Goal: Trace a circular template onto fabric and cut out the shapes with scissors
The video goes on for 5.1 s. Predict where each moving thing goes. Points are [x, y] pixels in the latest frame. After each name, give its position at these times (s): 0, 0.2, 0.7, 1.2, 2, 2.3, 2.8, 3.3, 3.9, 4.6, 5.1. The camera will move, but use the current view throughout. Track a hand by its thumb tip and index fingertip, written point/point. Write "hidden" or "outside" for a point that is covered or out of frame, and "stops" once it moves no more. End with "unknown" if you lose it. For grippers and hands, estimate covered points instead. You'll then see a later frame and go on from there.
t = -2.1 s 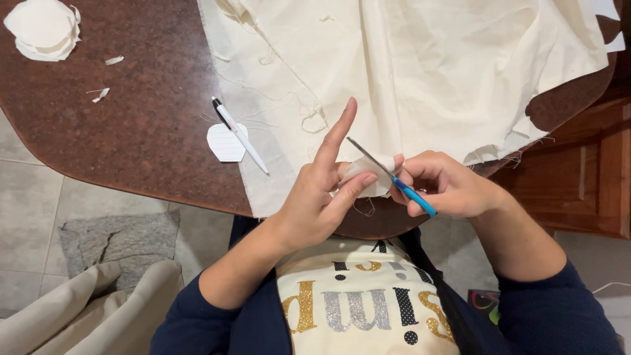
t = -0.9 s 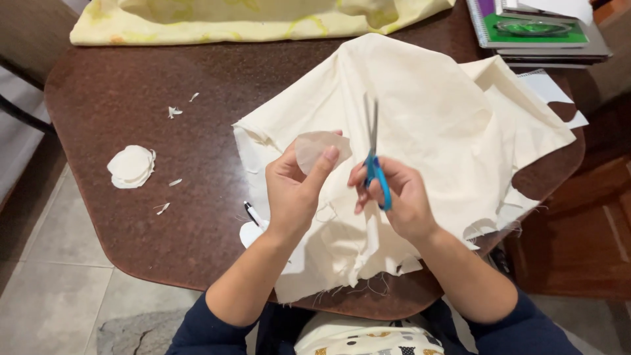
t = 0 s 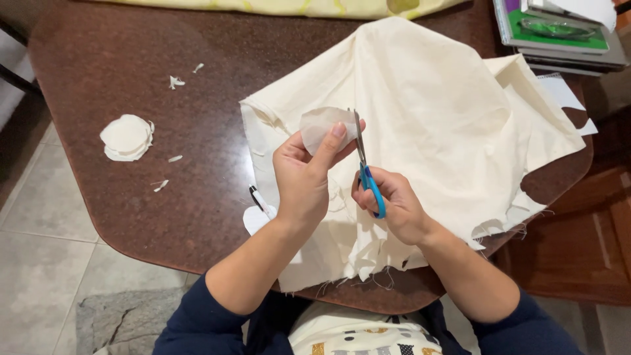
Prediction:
small round fabric cutout: [327, 130] [328, 132] [323, 128] [337, 137] [330, 134] [338, 138] [334, 136] [337, 137] [338, 139] [330, 148] [329, 147]
left hand: [346, 125]/[348, 123] [346, 126]/[349, 123] [341, 123]/[343, 120] [362, 136]/[358, 132] [351, 128]/[353, 121] [360, 137]/[361, 130] [356, 133]/[359, 126] [359, 134]/[361, 127] [359, 137]/[361, 129] [354, 133]/[355, 134] [350, 130]/[350, 129]

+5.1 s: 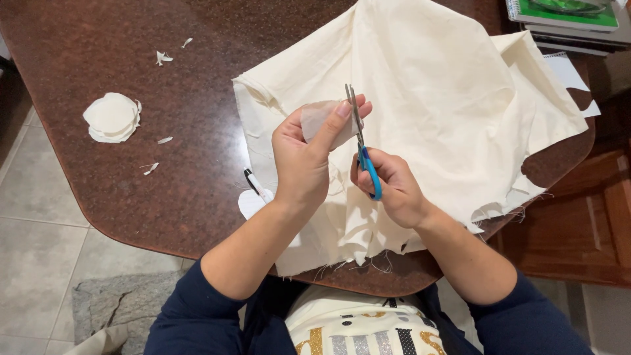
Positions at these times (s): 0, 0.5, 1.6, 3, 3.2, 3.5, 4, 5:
blue-handled scissors: [362, 146] [361, 148] [369, 140] [404, 148] [445, 178] [467, 204] [469, 209] [457, 210]
small round fabric cutout: [328, 123] [329, 123] [339, 127] [116, 114] stops
large cream fabric sheet: [403, 118] [403, 118] [403, 118] [403, 118] [403, 118] [411, 140] [426, 144] [409, 145]
left hand: [350, 105]/[350, 105] [351, 105]/[351, 104] [363, 110]/[364, 110] [230, 166]/[235, 151] [308, 210]/[315, 198] [340, 199]/[328, 200] [236, 131]/[242, 139] [304, 197]/[309, 198]
right hand: [358, 168]/[364, 185] [358, 169]/[362, 186] [367, 161]/[364, 180] [398, 172]/[389, 186] [435, 197]/[436, 205] [457, 217]/[458, 228] [456, 225]/[472, 238] [445, 227]/[455, 231]

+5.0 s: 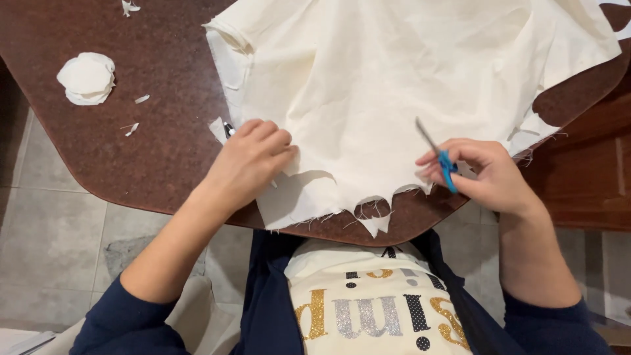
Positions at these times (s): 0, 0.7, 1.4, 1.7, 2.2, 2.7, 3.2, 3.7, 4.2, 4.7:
blue-handled scissors: [441, 156] [435, 69] [408, 108] [395, 108] stops
large cream fabric sheet: [394, 87] [389, 83] [373, 97] stops
white pen with black top: [231, 131] [231, 131] [231, 131] [231, 131] [275, 187] [284, 223] [434, 180] [381, 149] [377, 189] [382, 195]
white rounded paper template: [232, 160] [232, 160] [232, 160] [235, 164] [243, 210] [249, 175] [256, 136] [343, 170] stops
left hand: [285, 152]/[290, 153] [277, 120]/[290, 80] [215, 122]/[202, 106] [243, 183]/[244, 186] [240, 226]/[240, 221] [253, 118]/[253, 113] [273, 119]/[274, 121] [315, 192]/[328, 183] [317, 207]/[339, 183] [337, 203]/[349, 180]
right hand: [435, 177]/[445, 180] [444, 92]/[448, 88] [425, 123]/[435, 122] [363, 149]/[358, 142] [290, 203]/[304, 200] [316, 240]/[328, 235] [403, 159]/[386, 153] [343, 163]/[350, 138] [352, 181]/[366, 185] [358, 190]/[372, 189]

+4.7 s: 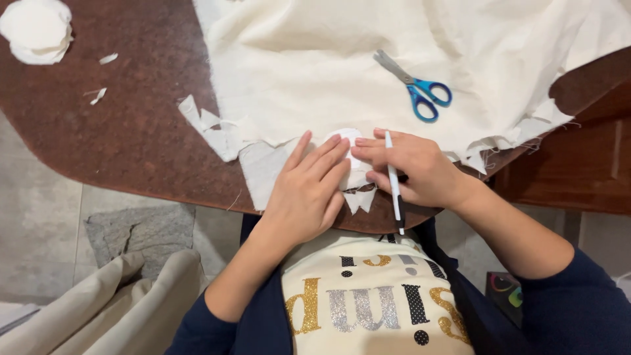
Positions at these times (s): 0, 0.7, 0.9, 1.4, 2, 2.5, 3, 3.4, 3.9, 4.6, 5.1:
white pen with black top: [394, 182] [397, 125] [396, 125] [397, 118] [398, 108] [387, 87] [390, 88] [388, 88] [381, 94] [381, 100] [390, 99]
left hand: [339, 186]/[352, 161] [341, 186]/[357, 165] [340, 186]/[356, 164] [343, 190]/[356, 167] [347, 192]/[354, 167] [348, 195]/[356, 165] [344, 194]/[357, 163] [345, 195]/[357, 162] [357, 196]/[358, 162] stops
right hand: [363, 172]/[378, 172] [363, 140]/[369, 149] [363, 140]/[369, 149] [365, 133]/[369, 142] [366, 122]/[370, 134] [360, 102]/[366, 116] [360, 104]/[364, 114] [359, 101]/[364, 115] [350, 118]/[347, 108] [348, 118]/[346, 113] [356, 116]/[356, 115]

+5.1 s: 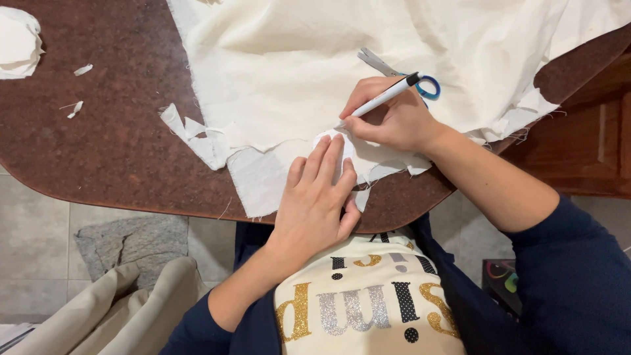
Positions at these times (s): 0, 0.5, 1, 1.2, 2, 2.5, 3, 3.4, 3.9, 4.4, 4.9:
white pen with black top: [379, 100] [386, 102] [355, 91] [333, 99] [339, 95] [337, 97] [348, 84] [370, 128] [360, 131] [366, 127] [364, 136]
left hand: [351, 199]/[350, 164] [350, 199]/[349, 163] [362, 202]/[351, 166] [372, 202]/[351, 168] [360, 210]/[348, 165] [361, 207]/[349, 161] [361, 209]/[348, 163] [353, 199]/[348, 170] [351, 200]/[347, 170] [310, 200]/[319, 146] [304, 196]/[320, 163]
right hand: [346, 118]/[345, 117] [351, 119]/[351, 121] [328, 125]/[325, 115] [310, 138]/[310, 131] [315, 135]/[316, 129] [310, 135]/[312, 130] [318, 115]/[322, 113] [334, 151]/[333, 149] [331, 149]/[322, 150] [337, 154]/[333, 149] [335, 158]/[332, 158]

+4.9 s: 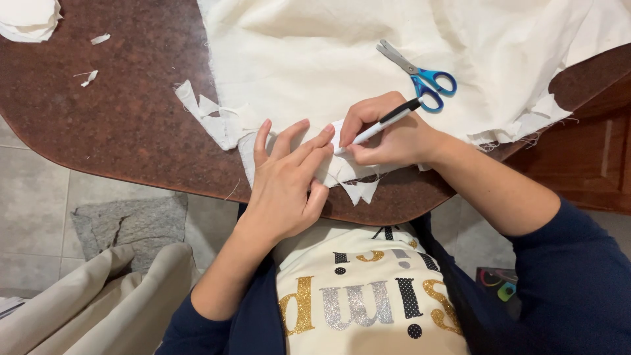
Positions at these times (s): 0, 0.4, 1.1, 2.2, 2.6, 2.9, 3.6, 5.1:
blue-handled scissors: [417, 72] [417, 72] [417, 72] [417, 72] [417, 72] [417, 72] [420, 78] [442, 142]
large cream fabric sheet: [390, 59] [390, 59] [390, 59] [390, 59] [390, 59] [390, 59] [437, 39] [477, 4]
white pen with black top: [379, 126] [382, 131] [392, 128] [178, 67] [126, 81] stops
white rounded paper template: [342, 138] [342, 138] [342, 138] [196, 72] [96, 82] stops
left hand: [313, 182]/[331, 152] [314, 182]/[332, 152] [320, 180]/[339, 154] [157, 140]/[159, 141] [120, 117]/[114, 110] [261, 159]/[269, 155] [327, 169]/[353, 117] [438, 103]/[463, 19]
right hand: [347, 147]/[344, 147] [351, 153]/[351, 152] [359, 153]/[359, 152] [200, 100]/[179, 56] [145, 91]/[141, 55] [410, 45]/[412, 40] [438, 101]/[447, 87] [439, 155]/[411, 171]

